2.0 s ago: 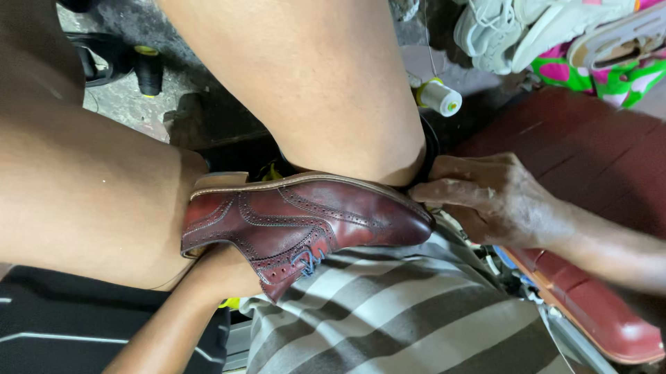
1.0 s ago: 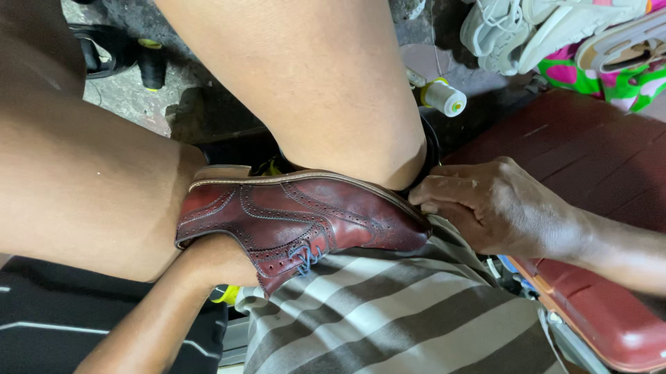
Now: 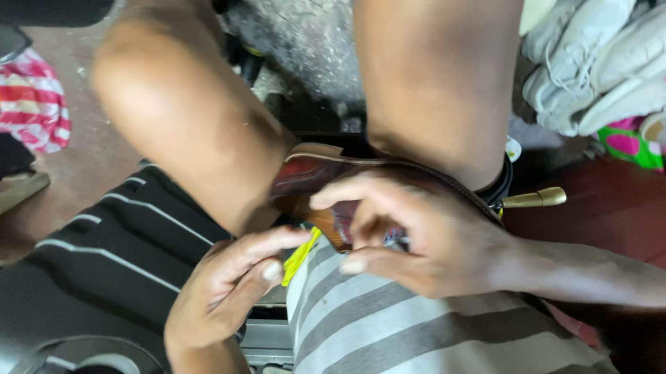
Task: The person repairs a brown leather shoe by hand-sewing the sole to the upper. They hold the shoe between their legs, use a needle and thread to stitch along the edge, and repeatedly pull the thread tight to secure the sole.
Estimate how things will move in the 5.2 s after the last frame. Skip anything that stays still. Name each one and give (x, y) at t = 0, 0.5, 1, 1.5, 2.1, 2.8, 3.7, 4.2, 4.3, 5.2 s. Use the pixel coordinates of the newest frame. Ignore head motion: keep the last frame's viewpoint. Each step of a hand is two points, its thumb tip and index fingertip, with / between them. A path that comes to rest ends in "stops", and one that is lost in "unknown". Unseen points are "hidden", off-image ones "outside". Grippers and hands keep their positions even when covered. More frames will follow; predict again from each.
brown leather brogue shoe: (364, 182) (364, 182) (364, 182) (364, 182) (341, 201) (370, 200) (363, 209) (362, 211) (363, 210) (359, 216)
thin black thread: hidden (304, 251) (317, 244) (308, 246) (313, 237) hidden hidden hidden hidden hidden
left hand: (279, 267)/(300, 240) (308, 264)/(318, 242) (309, 258)/(292, 219) (258, 287)/(259, 283) (305, 241)/(311, 230) (333, 249)/(327, 243) (372, 248)/(374, 240) (396, 243)/(424, 223) (391, 244)/(434, 230) (379, 241)/(381, 222)
right hand: (355, 269)/(324, 204) (309, 264)/(305, 251) (338, 244)/(340, 239) (335, 239)/(341, 238) (346, 266)/(321, 240) (366, 312)/(358, 294) (444, 233)/(449, 181) (436, 228)/(442, 180) (435, 226)/(442, 180) (495, 228)/(467, 204)

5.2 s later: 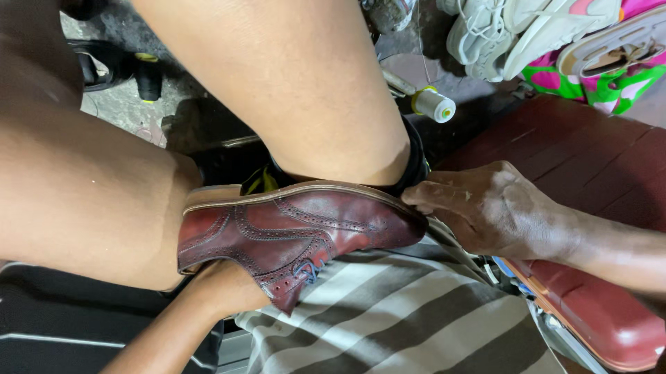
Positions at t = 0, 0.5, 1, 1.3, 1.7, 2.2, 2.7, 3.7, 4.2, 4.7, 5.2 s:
brown leather brogue shoe: (297, 231) (298, 228) (294, 227) (290, 228) (290, 223) (295, 224) (297, 221) (300, 227) (296, 231) (294, 223) (277, 234)
left hand: (324, 252)/(328, 226) (321, 255)/(327, 229) (340, 238)/(335, 246) (337, 238)/(330, 243) (326, 256)/(360, 235) (322, 245)/(342, 230) (312, 259)/(328, 233) (312, 259)/(326, 236) (303, 259)/(318, 231) (299, 259)/(320, 231) (272, 279)/(281, 238)
right hand: (443, 212)/(410, 194) (430, 214)/(411, 197) (431, 219)/(412, 200) (430, 217)/(408, 199) (433, 213)/(411, 196) (427, 215)/(405, 197) (433, 211)/(415, 189) (432, 226)/(423, 202) (437, 229)/(427, 201) (438, 235)/(425, 200) (461, 161)/(492, 137)

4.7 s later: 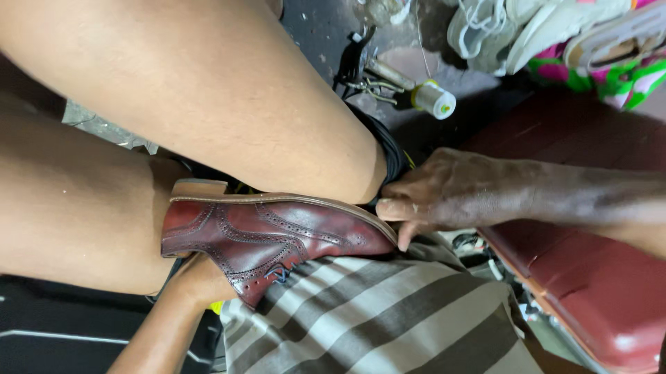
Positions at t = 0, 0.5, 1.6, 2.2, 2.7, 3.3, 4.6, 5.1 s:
brown leather brogue shoe: (271, 235) (258, 244) (252, 235) (251, 243) (251, 300) (277, 270) (245, 251) (240, 247)
brass-handled stitching awl: hidden (427, 171) hidden hidden (306, 242) (322, 155) (361, 264) (356, 269)
thin black thread: hidden (409, 185) (419, 128) hidden hidden hidden hidden hidden
left hand: (277, 270)/(297, 242) (255, 289)/(263, 248) (248, 275)/(249, 247) (218, 302)/(218, 264) (318, 278)/(303, 231) (319, 258)/(286, 206) (307, 289)/(288, 282) (324, 306)/(292, 276)
right hand: (406, 249)/(392, 213) (430, 169)/(461, 144) (562, 1)/(577, 5) (499, 44)/(499, 37) (338, 261)/(322, 249) (351, 178)/(346, 184) (403, 268)/(361, 256) (403, 274)/(360, 267)

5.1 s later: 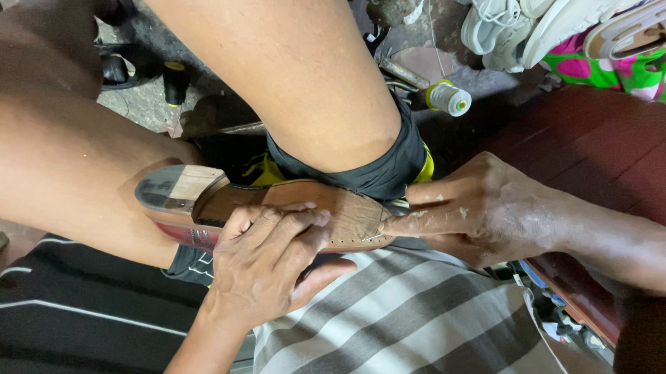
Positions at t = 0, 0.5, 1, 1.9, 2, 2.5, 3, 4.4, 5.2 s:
brown leather brogue shoe: (271, 203) (265, 198) (247, 205) (265, 200) (254, 210) (273, 215) (269, 205) (261, 200) (274, 206)
brass-handled stitching awl: (383, 233) (398, 214) hidden hidden hidden hidden (432, 199) hidden hidden
left hand: (350, 264)/(321, 229) (358, 248)/(339, 221) (346, 257)/(316, 232) (262, 313)/(251, 208) (248, 341)/(249, 221) (283, 302)/(292, 267) (358, 237)/(351, 221) (336, 265)/(339, 231) (317, 296)/(323, 222)
right hand: (428, 242)/(389, 227) (428, 237)/(378, 222) (430, 233)/(387, 224) (450, 197)/(388, 207) (443, 206)/(380, 211) (445, 201)/(390, 200) (441, 217)/(396, 203) (424, 219)/(395, 207) (431, 210)/(391, 199)

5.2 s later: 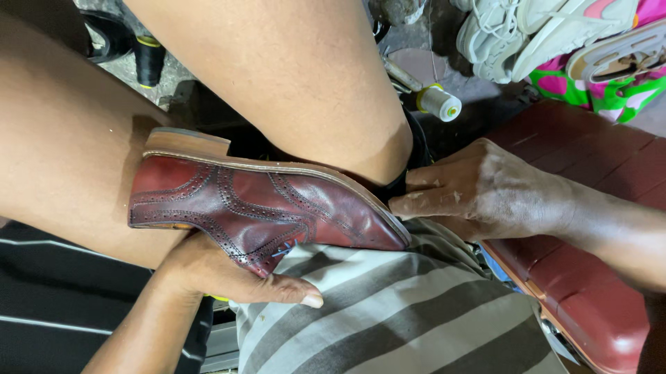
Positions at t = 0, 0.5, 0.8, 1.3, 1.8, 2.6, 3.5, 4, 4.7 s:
brown leather brogue shoe: (265, 205) (269, 203) (263, 203) (263, 207) (252, 211) (259, 203) (265, 202) stops
left hand: (310, 305)/(318, 225) (309, 311)/(325, 231) (305, 310)/(322, 243) (307, 313)/(329, 240) (323, 310)/(337, 239) (322, 304)/(331, 234) (309, 309)/(318, 227) (306, 311)/(319, 227) (306, 311)/(314, 230)
right hand: (429, 220)/(392, 207) (451, 217)/(405, 204) (440, 222)/(404, 207) (454, 220)/(408, 205) (429, 232)/(408, 215) (419, 217)/(405, 211) (417, 206)/(398, 197) (419, 204)/(399, 198) (403, 194)/(400, 196)

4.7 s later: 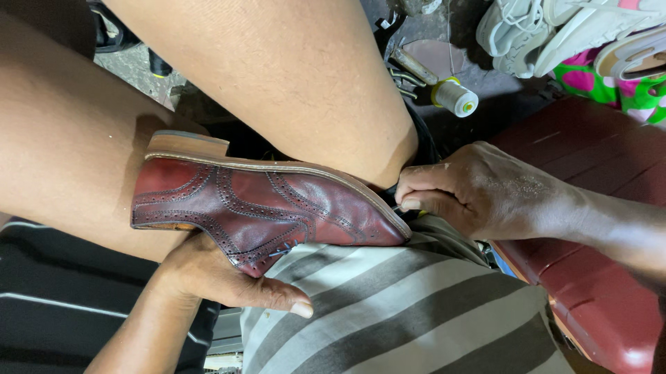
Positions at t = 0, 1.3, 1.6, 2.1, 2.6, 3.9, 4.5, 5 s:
brown leather brogue shoe: (265, 205) (263, 208) (251, 207) (232, 193) (233, 195) (215, 201) (173, 185) (206, 178)
brass-handled stitching awl: hidden hidden hidden (399, 198) hidden (340, 251) (361, 237) (361, 237)
thin black thread: hidden hidden hidden hidden hidden (168, 263) (142, 276) (148, 288)
left hand: (301, 313)/(314, 231) (296, 322)/(315, 244) (287, 326)/(307, 240) (285, 310)/(303, 229) (287, 309)/(311, 230) (111, 268)/(84, 267) (125, 291)/(109, 291) (114, 313)/(125, 298)
right hand: (407, 199)/(404, 200) (434, 223)/(396, 205) (405, 209)/(380, 213) (407, 211)/(378, 202) (411, 214)/(379, 207) (345, 252)/(315, 230) (220, 287)/(212, 270) (229, 270)/(228, 266)

